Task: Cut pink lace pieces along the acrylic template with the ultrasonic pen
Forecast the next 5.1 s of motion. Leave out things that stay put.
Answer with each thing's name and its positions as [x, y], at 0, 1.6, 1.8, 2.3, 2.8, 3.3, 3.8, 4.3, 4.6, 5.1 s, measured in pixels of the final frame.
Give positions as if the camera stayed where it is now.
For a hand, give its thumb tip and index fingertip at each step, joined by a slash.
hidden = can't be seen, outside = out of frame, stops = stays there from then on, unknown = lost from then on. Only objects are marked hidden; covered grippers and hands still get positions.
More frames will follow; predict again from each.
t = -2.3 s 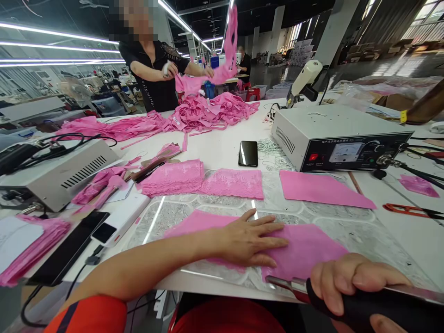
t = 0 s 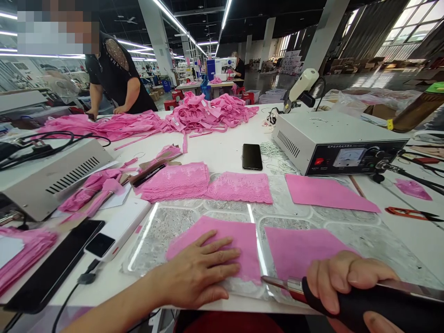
black ultrasonic pen with metal tip: [382, 305] [236, 265] [229, 264] [226, 262] [229, 260] [215, 261] [199, 267] [193, 267] [187, 267] [177, 264]
left hand: [227, 299]/[240, 271] [163, 252]/[190, 245] [168, 250]/[193, 240] [182, 234]/[200, 228] [187, 227]/[204, 223] [190, 225]/[207, 224] [186, 229]/[204, 229] [184, 229]/[205, 227] [186, 231]/[207, 225] [182, 231]/[205, 226]
right hand: [374, 308]/[353, 284] [229, 260]/[235, 238] [222, 256]/[226, 239] [215, 246]/[219, 234] [218, 247]/[221, 236] [208, 253]/[211, 239] [192, 259]/[197, 241] [185, 260]/[190, 242] [177, 261]/[184, 244] [165, 253]/[172, 238]

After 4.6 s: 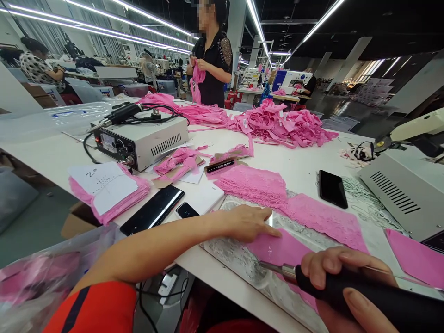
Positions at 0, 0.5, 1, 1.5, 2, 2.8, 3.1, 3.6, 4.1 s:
black ultrasonic pen with metal tip: [369, 296] [369, 289] [350, 276] [351, 276] [349, 270] [363, 268] [424, 271] outside [429, 236]
left hand: [257, 232]/[280, 236] [254, 230]/[278, 236] [254, 230]/[278, 237] [256, 230]/[279, 235] [258, 233]/[279, 236] [252, 226]/[276, 227] [228, 242]/[253, 240] [225, 247]/[252, 247] [232, 255]/[251, 249]
right hand: [336, 278]/[346, 263] [329, 263]/[332, 250] [310, 254]/[314, 242] [312, 254]/[316, 243] [306, 245]/[310, 237] [306, 241]/[313, 238] [360, 241]/[365, 228] [373, 219]/[375, 216] [354, 212]/[355, 209]

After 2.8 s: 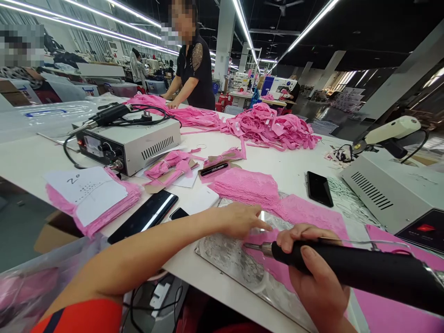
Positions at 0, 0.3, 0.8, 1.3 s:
black ultrasonic pen with metal tip: [357, 267] [408, 267] [430, 241] [410, 233]
left hand: [248, 229]/[271, 229] [225, 247]/[250, 243] [223, 252]/[249, 251] [230, 260]/[248, 253]
right hand: [303, 243]/[310, 240] [352, 240]/[355, 228] [361, 219]/[363, 216] [344, 212]/[345, 209]

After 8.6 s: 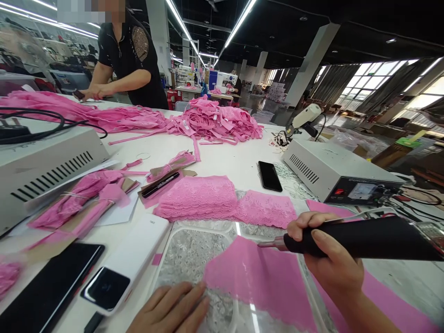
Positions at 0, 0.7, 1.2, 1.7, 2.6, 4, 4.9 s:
black ultrasonic pen with metal tip: [361, 239] [318, 231] [311, 232] [301, 237] [287, 247] outside outside
left hand: [193, 332]/[208, 305] [196, 327]/[209, 304] [193, 323]/[209, 307] [195, 326]/[209, 310] [195, 322]/[212, 306] [312, 324]/[317, 311] [358, 323]/[344, 294]
right hand: [313, 228]/[315, 228] [277, 225]/[277, 222] [272, 226]/[273, 225] [265, 232]/[265, 229] [252, 243]/[251, 237] outside [401, 229]/[391, 225]

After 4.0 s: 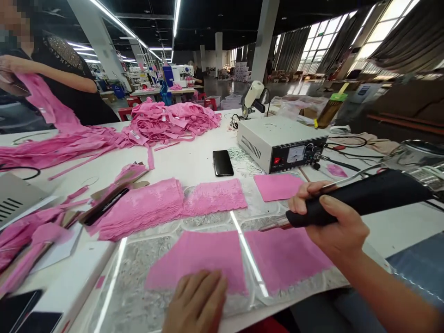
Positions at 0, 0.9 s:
black ultrasonic pen with metal tip: [357, 200] [314, 187]
left hand: [227, 294]/[237, 281] [272, 277]/[267, 256]
right hand: [318, 196]/[314, 192] [283, 192]/[281, 190]

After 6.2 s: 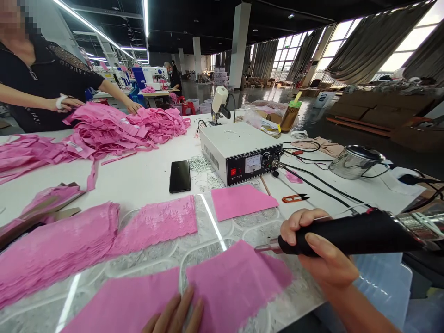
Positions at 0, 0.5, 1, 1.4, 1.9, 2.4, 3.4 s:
black ultrasonic pen with metal tip: [354, 234] [342, 237] [306, 237] [298, 237] [290, 238] [268, 247] [233, 285]
right hand: [310, 231]/[304, 226] [306, 233]/[302, 228] [274, 232]/[273, 226] [267, 232]/[266, 226] [264, 234]/[265, 229] [240, 241]/[241, 236] [211, 277]/[220, 266]

